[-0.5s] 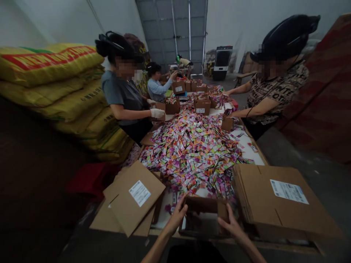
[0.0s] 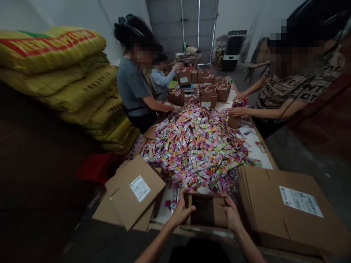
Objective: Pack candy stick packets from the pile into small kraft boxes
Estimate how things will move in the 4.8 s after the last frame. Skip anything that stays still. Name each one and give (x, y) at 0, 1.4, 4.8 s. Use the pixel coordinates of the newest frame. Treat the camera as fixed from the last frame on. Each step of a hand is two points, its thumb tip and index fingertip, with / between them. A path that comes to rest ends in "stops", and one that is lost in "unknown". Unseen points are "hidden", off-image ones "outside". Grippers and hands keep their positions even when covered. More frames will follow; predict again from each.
small kraft box with white label: (207, 210) (206, 226) hidden
left hand: (193, 206)/(188, 189) (198, 233)/(199, 207) unknown
right hand: (221, 205)/(221, 196) (198, 211)/(192, 202) (184, 146)/(180, 141)

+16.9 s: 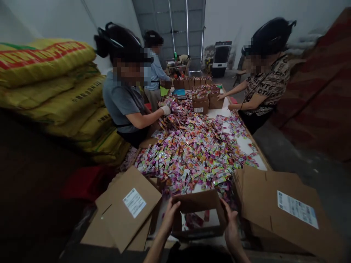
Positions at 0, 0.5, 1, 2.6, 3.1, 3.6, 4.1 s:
small kraft box with white label: (199, 215) (202, 226) (201, 217) (182, 222) (186, 209) stops
left hand: (178, 202)/(179, 198) (189, 219)/(188, 206) (195, 219)/(196, 205) (175, 232)/(162, 228) (180, 219)/(178, 220) (180, 217)/(180, 217) (180, 215)/(180, 217)
right hand: (233, 213)/(218, 201) (221, 217)/(220, 210) (206, 200)/(205, 201) (194, 183)/(194, 183) (193, 175)/(195, 176) unknown

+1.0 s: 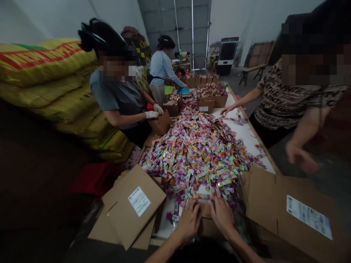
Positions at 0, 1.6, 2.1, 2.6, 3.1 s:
small kraft box with white label: (206, 221) (186, 220) (190, 207) (190, 203) (190, 204)
left hand: (200, 222)/(201, 208) (179, 234)/(166, 229) (184, 220)/(182, 221) (184, 218)/(184, 218) (185, 217)/(184, 218)
right hand: (211, 203)/(211, 204) (199, 184)/(199, 184) (197, 176)/(199, 177) unknown

